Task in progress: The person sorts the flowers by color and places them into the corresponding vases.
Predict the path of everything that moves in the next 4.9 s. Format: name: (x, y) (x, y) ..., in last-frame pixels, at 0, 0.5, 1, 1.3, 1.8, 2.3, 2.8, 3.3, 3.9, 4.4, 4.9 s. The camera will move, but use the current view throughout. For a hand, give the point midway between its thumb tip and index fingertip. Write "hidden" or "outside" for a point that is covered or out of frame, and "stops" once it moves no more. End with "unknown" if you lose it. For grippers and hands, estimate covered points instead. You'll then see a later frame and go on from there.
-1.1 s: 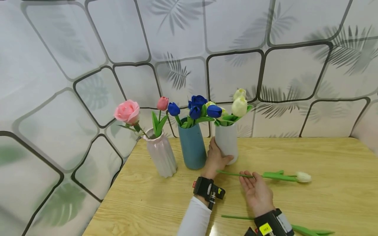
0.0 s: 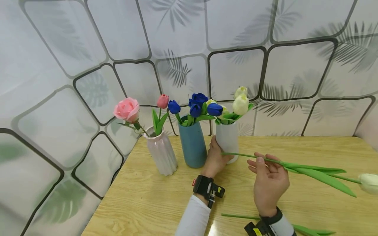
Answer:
white tulip with green stem: (301, 168) (269, 198) (269, 168) (270, 133) (246, 97) (247, 118) stops
pale pink tulip with green stem: (300, 229) (300, 229) (300, 229) (300, 229) (300, 229) (300, 229) (300, 229) (300, 229) (274, 221) (273, 221) (274, 212)
left hand: (223, 144) (223, 144) (223, 144) (223, 144) (223, 144) (223, 143) (223, 144) (222, 146) (219, 149) (219, 150) (219, 153)
right hand: (261, 156) (248, 160) (247, 134) (241, 121) (232, 117) (241, 125) (239, 168) (244, 180) (256, 213) (259, 216) (251, 203)

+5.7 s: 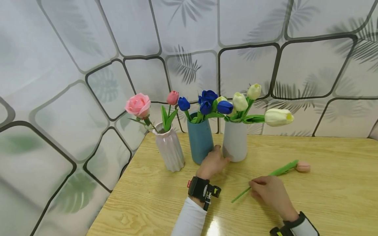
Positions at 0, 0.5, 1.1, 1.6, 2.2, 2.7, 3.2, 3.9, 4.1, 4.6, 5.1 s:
pale pink tulip with green stem: (273, 175) (273, 173) (274, 174) (270, 175) (268, 172) (247, 189) (220, 180) (173, 130) (166, 122) (165, 127) (168, 126)
left hand: (224, 152) (220, 154) (192, 165) (168, 164) (168, 147) (168, 147) stops
right hand: (250, 182) (256, 174) (262, 174) (257, 176) (248, 170) (219, 176) (190, 156) unknown

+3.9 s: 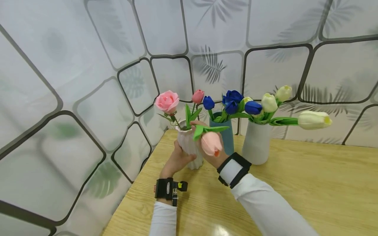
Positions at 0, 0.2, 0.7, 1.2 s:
pale pink tulip with green stem: (197, 129) (188, 121) (187, 125) (189, 124)

